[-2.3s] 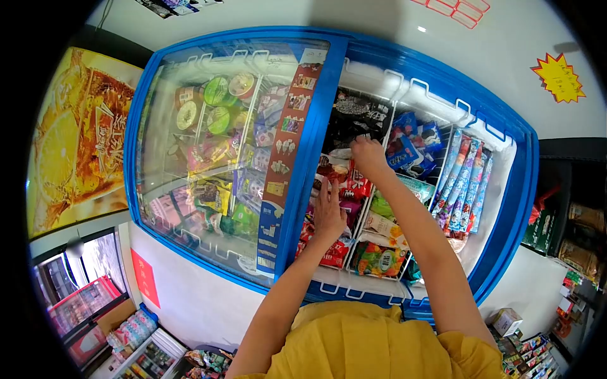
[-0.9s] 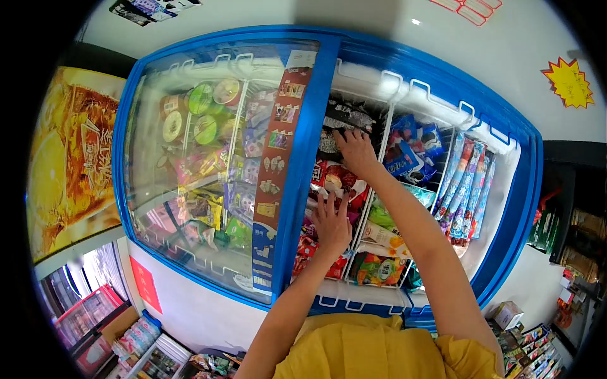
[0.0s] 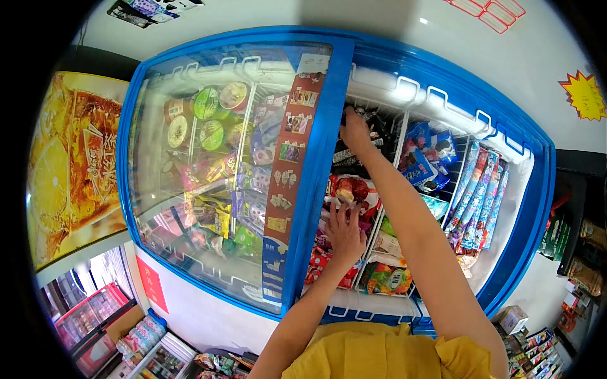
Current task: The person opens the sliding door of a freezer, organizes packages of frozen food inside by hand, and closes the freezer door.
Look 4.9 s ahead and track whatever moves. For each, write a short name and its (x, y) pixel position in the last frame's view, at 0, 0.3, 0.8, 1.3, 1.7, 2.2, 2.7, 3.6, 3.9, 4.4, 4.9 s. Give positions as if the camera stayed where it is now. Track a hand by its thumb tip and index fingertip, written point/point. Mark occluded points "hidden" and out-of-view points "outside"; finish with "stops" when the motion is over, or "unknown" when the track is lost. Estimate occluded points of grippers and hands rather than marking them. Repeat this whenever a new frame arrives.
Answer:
sliding glass freezer door with brown sticker strip: (232, 169) (232, 169) (232, 169) (232, 169) (232, 169) (230, 172) (350, 203) (417, 214) (419, 213) (411, 243) (411, 243)
black ice cream packet: (365, 121) (358, 108) (368, 123) (363, 121) (363, 121) (363, 121) (363, 121) (363, 121) (363, 121) hidden hidden
left hand: (360, 232)/(357, 206) (361, 229)/(359, 201) (360, 230)/(359, 202) (360, 230)/(360, 200) (365, 293)/(371, 273) (338, 356)/(345, 347) (373, 372)/(380, 362) outside/(325, 371) (264, 372)/(263, 363) (206, 324)/(204, 314) (139, 247)/(131, 236)
right hand: (337, 123)/(343, 116) (368, 118)/(369, 114) (382, 144)/(397, 118) (340, 165)/(338, 137) (300, 251)/(293, 245) (293, 295)/(298, 293) (426, 313)/(430, 308) (500, 297)/(502, 298) (459, 288)/(462, 286) (225, 321)/(220, 320) (174, 291)/(171, 288)

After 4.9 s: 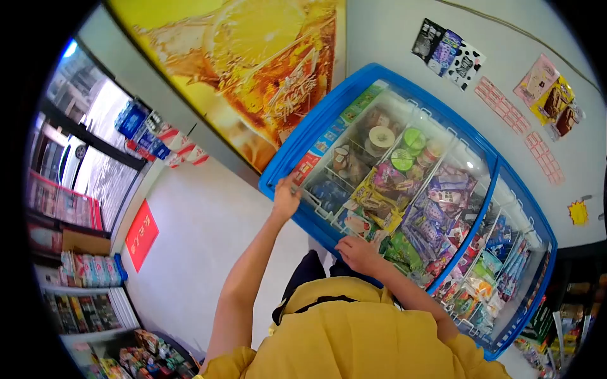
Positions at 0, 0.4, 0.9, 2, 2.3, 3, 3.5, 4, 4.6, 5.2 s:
sliding glass freezer door with green sticker strip: (391, 180) (393, 177) (395, 180) (475, 237) (475, 234) (468, 233) stops
blue ice cream cone: (327, 192) (327, 192) (327, 192) (327, 192) (337, 188) (342, 173) (331, 184) (339, 180) stops
left hand: (301, 190)/(295, 174) (302, 160)/(298, 143) (309, 165)/(303, 149) (344, 189)/(345, 187) (322, 197)/(332, 185) (335, 194)/(330, 192) (322, 189)/(323, 185) (323, 190)/(320, 190) (316, 191)/(319, 187) (316, 192)/(318, 189)
right hand: (343, 253)/(340, 249) (382, 252)/(382, 248) (405, 254)/(405, 250) (422, 222)/(440, 222) stops

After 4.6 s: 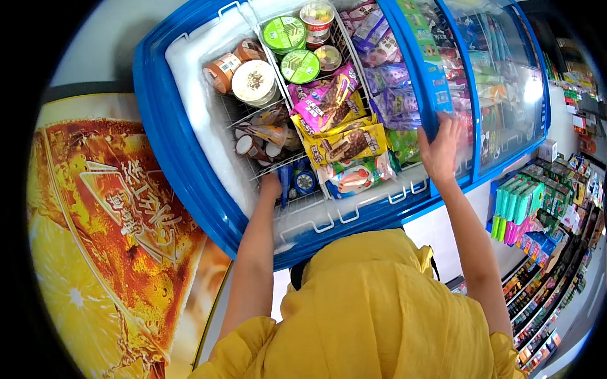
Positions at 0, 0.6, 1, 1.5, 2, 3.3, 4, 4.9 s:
yellow ice cream bar packet: (349, 145) (349, 145) (349, 145) (349, 145) (359, 143) (359, 126) (367, 124) (376, 137)
left hand: (275, 187)/(271, 179) (276, 187)/(272, 181) (275, 186)/(272, 178) (275, 201)/(268, 188) (352, 148)/(357, 132) (336, 129)/(365, 109) (345, 133)/(363, 113) (370, 181)/(372, 156)

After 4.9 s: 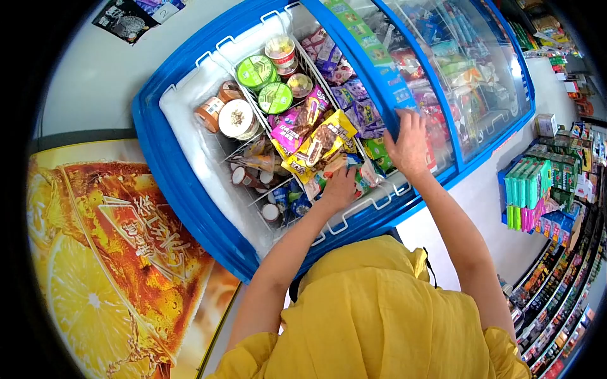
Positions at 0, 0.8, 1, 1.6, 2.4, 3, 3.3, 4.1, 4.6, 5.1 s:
yellow ice cream bar packet: (320, 145) (320, 145) (320, 145) (320, 145) (330, 151) (329, 161) stops
green and blue ice cream packet: (353, 180) (366, 170) (341, 150) (351, 177) (341, 187) stops
pink ice cream bar packet: (301, 119) (301, 119) (301, 119) (301, 119) (301, 119) (308, 118) (312, 128) (300, 132) stops
pink ice cream bar packet: (281, 119) (281, 119) (281, 119) (281, 119) (281, 119) (281, 119) (281, 119) (296, 107) (293, 102) (299, 102)
left hand: (355, 191)/(353, 168) (356, 178)/(351, 162) (341, 166)/(333, 141) (341, 190)/(341, 175) (328, 153)/(325, 129) (303, 147)/(301, 121) (314, 145)/(308, 122) (285, 125)/(282, 123) (267, 116)/(269, 113) (301, 128)/(284, 109)

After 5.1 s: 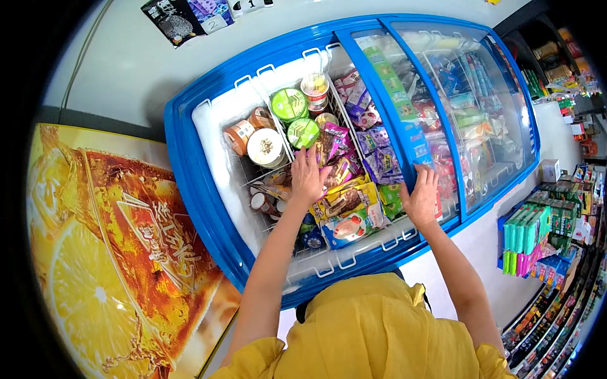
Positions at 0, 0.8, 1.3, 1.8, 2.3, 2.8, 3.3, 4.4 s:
sliding glass freezer door with green sticker strip: (442, 123) (442, 123) (442, 123) (442, 123) (442, 123) (442, 123) (442, 123) (408, 162)
pink ice cream bar packet: (329, 144) (331, 156) (323, 156) stops
left hand: (327, 168)/(313, 147) (342, 186)/(344, 160) (239, 146)/(235, 150) (230, 139)/(234, 136) (232, 139)/(235, 140) (231, 140)/(235, 140) (234, 138)/(238, 140) (352, 208)/(352, 204)

